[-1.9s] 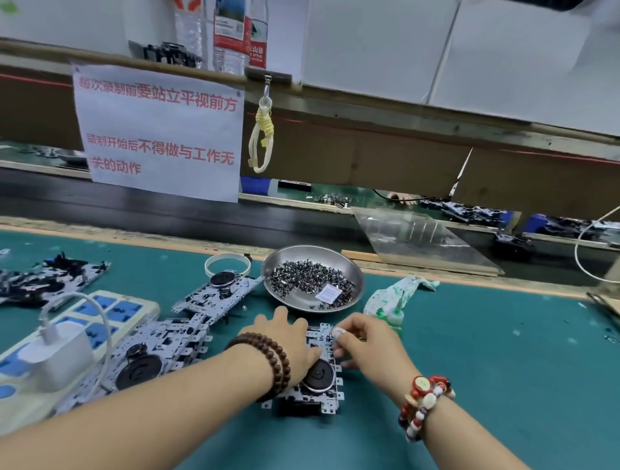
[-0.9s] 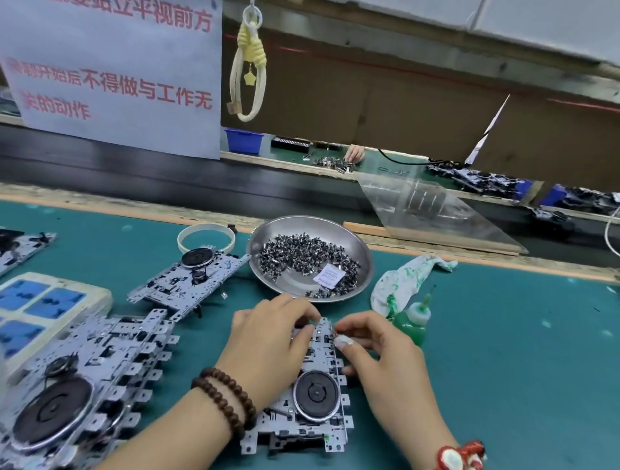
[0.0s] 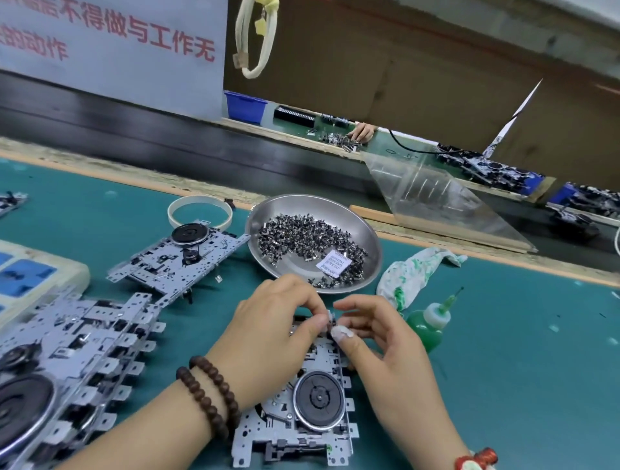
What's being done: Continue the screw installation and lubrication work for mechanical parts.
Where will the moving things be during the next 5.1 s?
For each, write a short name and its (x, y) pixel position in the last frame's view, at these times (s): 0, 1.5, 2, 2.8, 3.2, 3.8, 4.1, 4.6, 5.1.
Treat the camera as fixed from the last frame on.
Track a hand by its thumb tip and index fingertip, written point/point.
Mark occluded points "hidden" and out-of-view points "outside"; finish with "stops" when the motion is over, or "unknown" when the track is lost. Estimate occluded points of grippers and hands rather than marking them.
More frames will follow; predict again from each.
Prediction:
left hand: (329, 310)/(326, 323) (329, 314)/(325, 326) (323, 309)/(325, 319) (323, 310)/(323, 323) (323, 307)/(322, 319) (326, 316)/(323, 329) (324, 314)/(321, 328) (326, 325)/(335, 332) (325, 321)/(344, 332)
right hand: (327, 329)/(330, 314) (326, 329)/(326, 323) (326, 330)/(327, 334) (327, 328)/(326, 339) (325, 329)/(328, 342) (325, 335)/(323, 334) (326, 337)/(323, 330) (328, 334)/(327, 319) (334, 353)/(336, 315)

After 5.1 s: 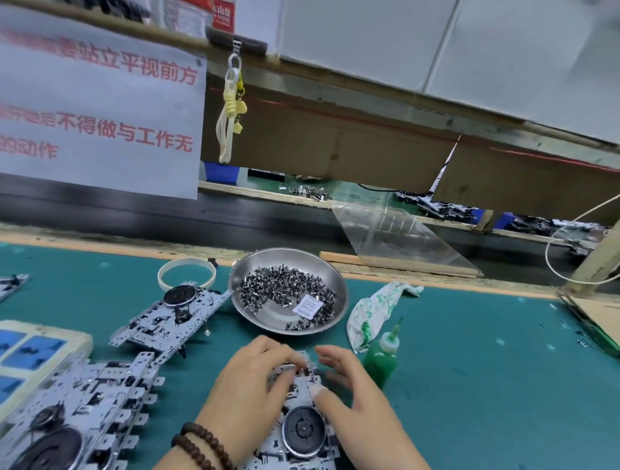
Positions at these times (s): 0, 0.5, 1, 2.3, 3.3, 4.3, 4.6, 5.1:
metal cassette mechanism with black flywheel: (295, 422) (297, 428) (324, 413) stops
green squeeze bottle: (380, 362) (378, 361) (409, 321) (394, 338) (396, 339) (397, 340) (397, 340) (383, 349)
left hand: (300, 359)/(315, 366) (293, 358)/(288, 372) (311, 353)/(304, 370) (308, 359)/(315, 373) (307, 358)/(316, 372) (308, 359)/(317, 374) (308, 357)/(316, 374) (315, 342)/(317, 357)
right hand: (310, 385)/(308, 352) (356, 386)/(368, 357) (426, 313)/(421, 317) (386, 340)/(382, 333) (378, 340)/(385, 333) (391, 340)/(388, 332) (389, 338)/(388, 332) (366, 349)/(369, 349)

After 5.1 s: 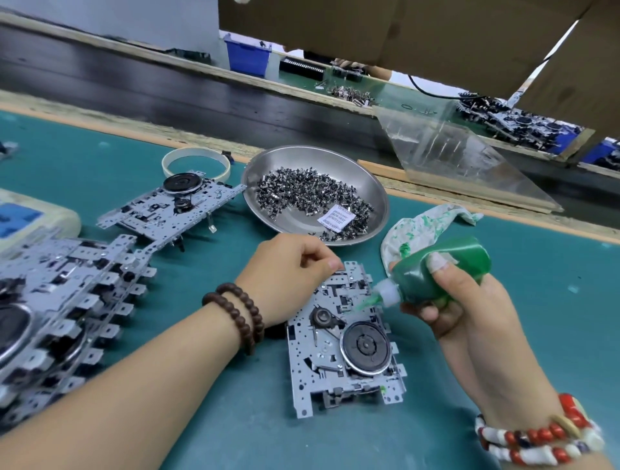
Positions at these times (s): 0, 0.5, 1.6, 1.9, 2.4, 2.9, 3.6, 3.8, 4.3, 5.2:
metal cassette mechanism with black flywheel: (342, 339) (346, 338) (348, 340) (348, 339) (346, 340) (346, 340) (345, 341) (345, 340) (333, 333) (324, 301)
green squeeze bottle: (438, 271) (412, 281) (406, 284) (406, 284) (403, 284) (406, 283) (407, 284) (409, 280) (446, 268) (411, 283)
left hand: (342, 255)/(343, 273) (341, 254)/(341, 269) (342, 252)/(340, 267) (341, 253)/(340, 267) (341, 254)/(338, 269) (340, 253)/(338, 268) (340, 254)/(338, 268) (339, 254)/(337, 268) (334, 251)/(338, 258) (315, 233)/(321, 241)
right hand: (411, 269)/(415, 269) (398, 276)/(388, 279) (392, 281)/(381, 281) (393, 283)/(384, 286) (389, 279)/(379, 286) (392, 282)/(382, 282) (392, 283)/(381, 280) (382, 286)/(384, 281) (473, 246)/(426, 248) (386, 307)/(398, 270)

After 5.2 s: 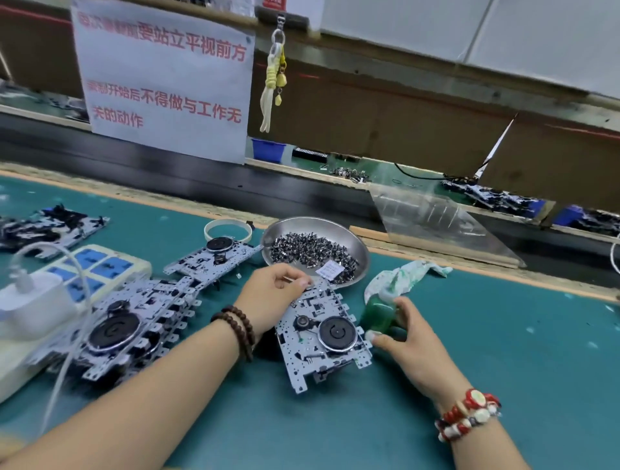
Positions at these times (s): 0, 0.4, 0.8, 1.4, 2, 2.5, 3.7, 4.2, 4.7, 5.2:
metal cassette mechanism with black flywheel: (319, 333) (321, 337) (394, 308) (443, 231) (418, 223) (393, 180) (393, 180) (393, 180) (393, 180) hidden
metal cassette mechanism with black flywheel: (212, 260) (212, 260) hidden hidden hidden hidden (238, 254) (239, 225) (267, 259) (280, 286)
left hand: (309, 278)/(313, 282) (310, 267)/(309, 269) (397, 220)/(381, 210) (426, 232)/(410, 225) (404, 222)/(401, 225) (387, 185)/(384, 195) (250, 276)/(220, 224) (259, 228)/(209, 194) (291, 254)/(240, 245) (305, 293)/(254, 271)
right hand: (364, 335)/(370, 305) (401, 341)/(408, 316) (458, 347)/(414, 325) (469, 240)/(470, 246) (435, 225)/(434, 228) (431, 209)/(435, 218) (273, 249)/(262, 249) unknown

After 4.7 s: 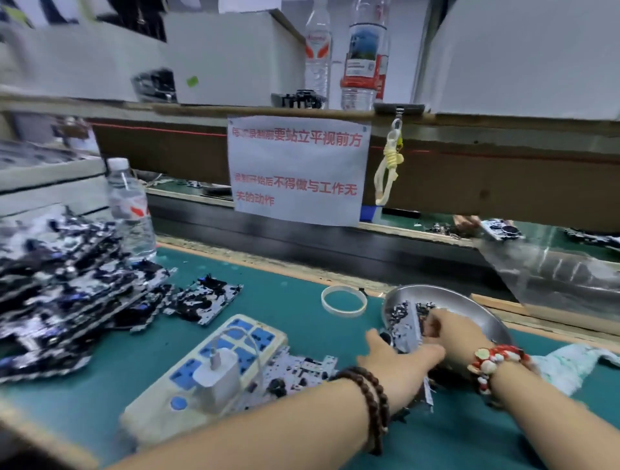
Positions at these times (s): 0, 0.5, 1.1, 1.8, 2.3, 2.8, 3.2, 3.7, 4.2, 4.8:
metal cassette mechanism with black flywheel: (409, 344) (426, 376) (443, 415) (446, 440) (411, 453) (431, 443) (433, 448) (435, 450) (438, 454) (438, 454)
left hand: (440, 343)/(370, 322) (460, 390)/(386, 352) (479, 429)/(401, 359) (426, 385)/(419, 353) (458, 435)/(439, 411) (382, 385)/(384, 371) (380, 400)/(378, 374) (429, 376)/(436, 372) (435, 374)/(442, 389) (446, 386)/(447, 394)
right hand: (420, 346)/(423, 345) (442, 337)/(441, 340) (453, 345)/(443, 339) (447, 330)/(438, 334) (442, 335)/(443, 339) (456, 397)/(458, 402) (467, 407)/(465, 413) (455, 399)/(451, 402) (450, 400)/(449, 406) (445, 398)/(446, 400)

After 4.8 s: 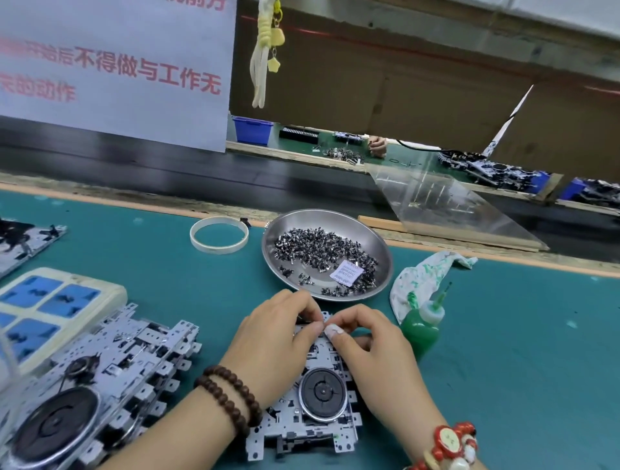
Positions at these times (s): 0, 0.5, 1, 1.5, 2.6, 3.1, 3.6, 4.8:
metal cassette mechanism with black flywheel: (311, 386) (314, 391) (315, 391) (316, 391) (354, 397) (358, 403) (362, 399) (365, 399)
green squeeze bottle: (421, 329) (421, 329) (421, 329) (421, 329) (407, 323) (479, 317) (473, 327) (459, 331)
left hand: (324, 313)/(322, 323) (322, 317)/(322, 327) (324, 319)/(339, 324) (321, 325)/(335, 329) (357, 317)/(355, 332) (347, 323)/(344, 344) stops
right hand: (323, 325)/(322, 328) (324, 336)/(322, 329) (327, 337)/(327, 325) (329, 326)/(333, 321) (384, 341)/(394, 314) (468, 325)/(483, 316) (471, 326)/(453, 305) (445, 324)/(448, 323)

